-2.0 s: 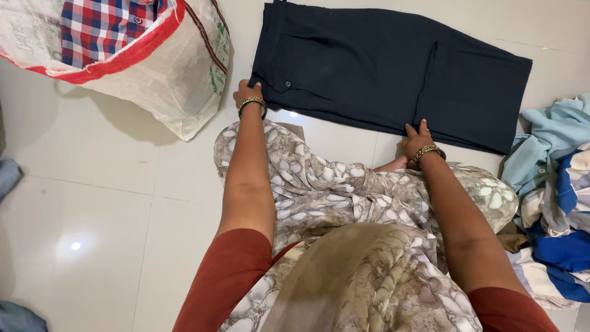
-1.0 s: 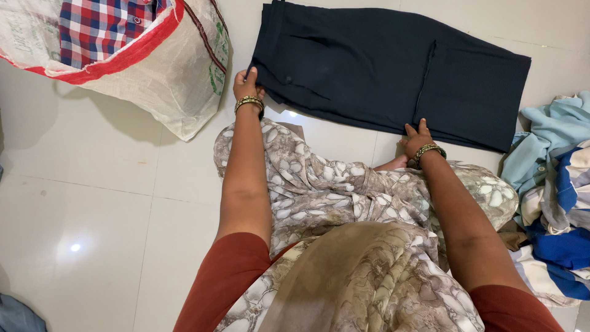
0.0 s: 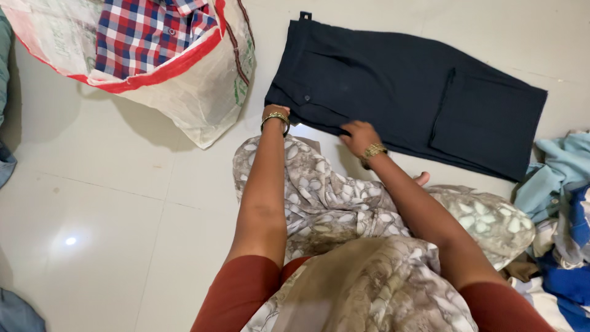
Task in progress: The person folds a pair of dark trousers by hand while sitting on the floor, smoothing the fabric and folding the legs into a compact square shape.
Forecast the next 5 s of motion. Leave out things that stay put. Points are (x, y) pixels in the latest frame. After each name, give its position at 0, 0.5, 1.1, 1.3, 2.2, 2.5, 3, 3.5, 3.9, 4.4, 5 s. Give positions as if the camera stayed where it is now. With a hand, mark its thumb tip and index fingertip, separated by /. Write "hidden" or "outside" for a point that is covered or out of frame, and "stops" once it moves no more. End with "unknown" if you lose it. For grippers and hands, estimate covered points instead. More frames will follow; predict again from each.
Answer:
dark navy trousers: (404, 94) (401, 95) (404, 96) (402, 94) (395, 93) (392, 91) (389, 93) (390, 98) (394, 108) (387, 112) (392, 112)
left hand: (286, 112)/(289, 110) (293, 119)/(296, 115) (302, 97)/(308, 99) (271, 89)/(290, 95) (324, 96)/(320, 76) (310, 63)/(313, 55) (303, 64)/(303, 65) (348, 55)/(343, 41) (329, 63)/(313, 40) (391, 86)/(393, 67) (365, 124)/(370, 101)
right hand: (342, 137)/(343, 127) (304, 112)/(306, 108) (316, 103)/(318, 100) (305, 119)/(306, 117) (367, 108)/(364, 104) (364, 86)/(365, 76) (322, 78)/(320, 77) (328, 68)/(330, 52) (370, 76)/(384, 60) (390, 82)/(395, 71) (367, 118)/(379, 100)

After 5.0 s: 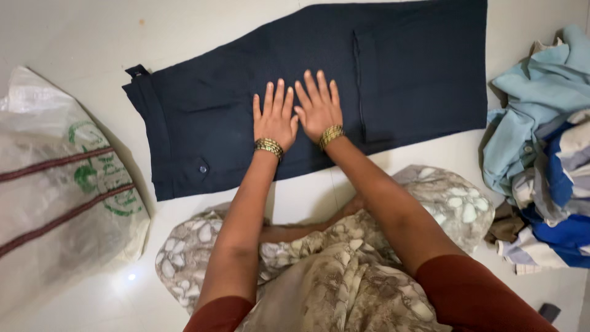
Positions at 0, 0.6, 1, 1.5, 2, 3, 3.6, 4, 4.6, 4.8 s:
dark navy trousers: (321, 90) (313, 96) (313, 106) (317, 99) (316, 93) (315, 95) (306, 96) (301, 96) (298, 100) (304, 96)
left hand: (297, 118)/(290, 89) (292, 160)/(277, 135) (271, 162)/(245, 143) (257, 157)/(225, 144) (278, 141)/(258, 117) (204, 119)/(197, 105) (185, 121)/(184, 114) (173, 121)/(172, 115) (184, 108)/(180, 96) (198, 102)/(173, 81)
right hand: (296, 110)/(299, 83) (294, 157)/(294, 131) (321, 151)/(340, 126) (308, 154)/(319, 125) (285, 145)/(279, 119) (296, 108)/(301, 80) (293, 109)/(296, 84) (224, 125)/(218, 120) (205, 93)/(196, 89) (196, 109)/(179, 90)

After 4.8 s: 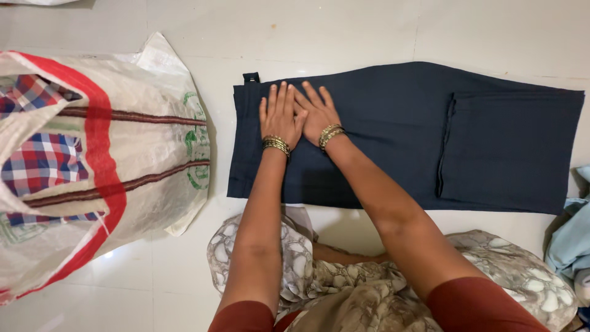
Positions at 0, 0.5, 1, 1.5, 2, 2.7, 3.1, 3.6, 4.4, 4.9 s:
dark navy trousers: (404, 136) (400, 134) (411, 143) (410, 141) (419, 145) (416, 132) (412, 130) (414, 122) (394, 123) (379, 140)
left hand: (304, 110)/(290, 86) (316, 101)/(303, 77) (319, 106)/(297, 82) (376, 125)/(374, 99) (305, 143)/(289, 117) (326, 195)/(323, 164) (322, 195)/(316, 164) (325, 188)/(318, 163) (373, 151)/(358, 139) (273, 113)/(250, 94)
right hand: (297, 115)/(289, 94) (312, 100)/(316, 76) (375, 99)/(394, 74) (381, 121)/(393, 97) (410, 127)/(430, 105) (432, 184)/(429, 166) (452, 163)/(461, 145) (448, 146)/(453, 130) (381, 213)/(374, 186) (499, 167)/(501, 150)

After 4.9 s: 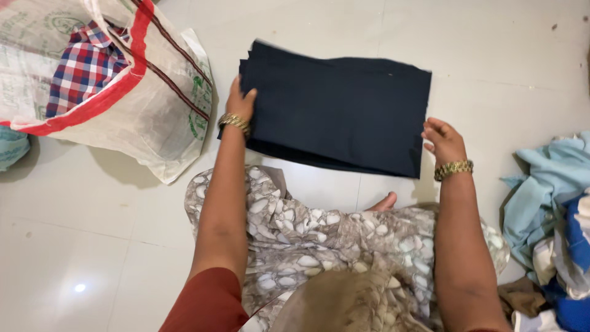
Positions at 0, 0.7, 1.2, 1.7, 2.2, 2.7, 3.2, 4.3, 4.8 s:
dark navy trousers: (334, 114) (327, 115) (331, 123) (335, 132) (337, 138) (332, 141) (334, 139) stops
left hand: (254, 93)/(238, 80) (257, 139)/(244, 117) (262, 133)/(254, 118) (256, 123)/(252, 117) (261, 121)/(261, 108) (263, 128)/(264, 114) (263, 128)/(264, 115) (272, 123)/(273, 108) (275, 168)/(289, 173)
right hand: (425, 133)/(426, 123) (408, 168)/(420, 162) (382, 167)/(380, 162) (373, 168)/(380, 148) (341, 151)/(342, 130) (401, 122)/(405, 112) (405, 123)/(403, 123) (427, 136)/(427, 125) (429, 137)/(428, 120)

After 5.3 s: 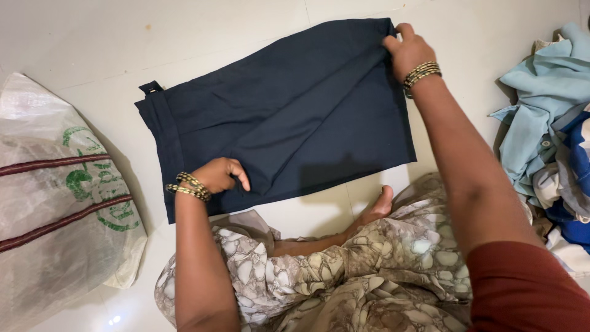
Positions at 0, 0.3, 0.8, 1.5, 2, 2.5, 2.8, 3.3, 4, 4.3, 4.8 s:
dark navy trousers: (284, 120) (282, 119) (282, 119) (284, 124) (277, 116) (272, 119) (273, 120) (271, 115) (270, 123) (270, 122) (276, 133)
left hand: (229, 189)/(247, 188) (231, 191)/(248, 193) (230, 190)/(248, 190) (233, 191)/(250, 189) (199, 153)/(198, 141) (262, 97)/(242, 69) (285, 93)/(266, 66) (293, 89)/(283, 60) (262, 96)/(235, 73) (307, 140)/(291, 114) (279, 169)/(256, 147)
right hand: (395, 51)/(386, 43) (403, 50)/(400, 53) (382, 52)/(390, 50) (428, 51)/(452, 29) (389, 44)/(391, 32) (285, 87)/(282, 66) (287, 88)/(288, 57) (319, 79)/(322, 50) (368, 81)/(389, 56) (307, 144)/(306, 116) (364, 140)/(379, 113)

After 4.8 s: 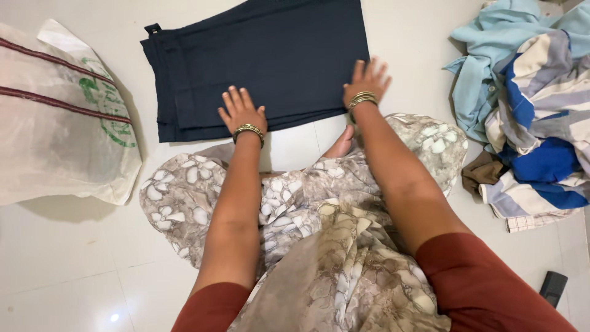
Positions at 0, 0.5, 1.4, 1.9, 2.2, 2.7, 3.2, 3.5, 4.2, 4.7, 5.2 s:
dark navy trousers: (262, 66) (270, 63) (301, 52) (301, 52) (301, 52) (304, 52) (312, 53) (311, 52) (316, 37) stops
left hand: (265, 105)/(245, 85) (271, 137)/(258, 107) (273, 112)/(253, 95) (261, 94)/(244, 77) (260, 100)/(241, 80) (270, 97)/(261, 81) (263, 82)/(244, 62) (239, 73)/(212, 58) (268, 48)/(246, 27) (271, 43)/(250, 19) (245, 43)/(216, 22)
right hand: (340, 84)/(352, 59) (366, 93)/(383, 82) (422, 55)/(435, 47) (306, 91)/(307, 70) (298, 98)/(301, 76) (298, 96)/(298, 89) (286, 95)/(286, 69) (313, 63)/(330, 41) (307, 44)/(322, 21) (272, 43)/(271, 16) (356, 16)/outside

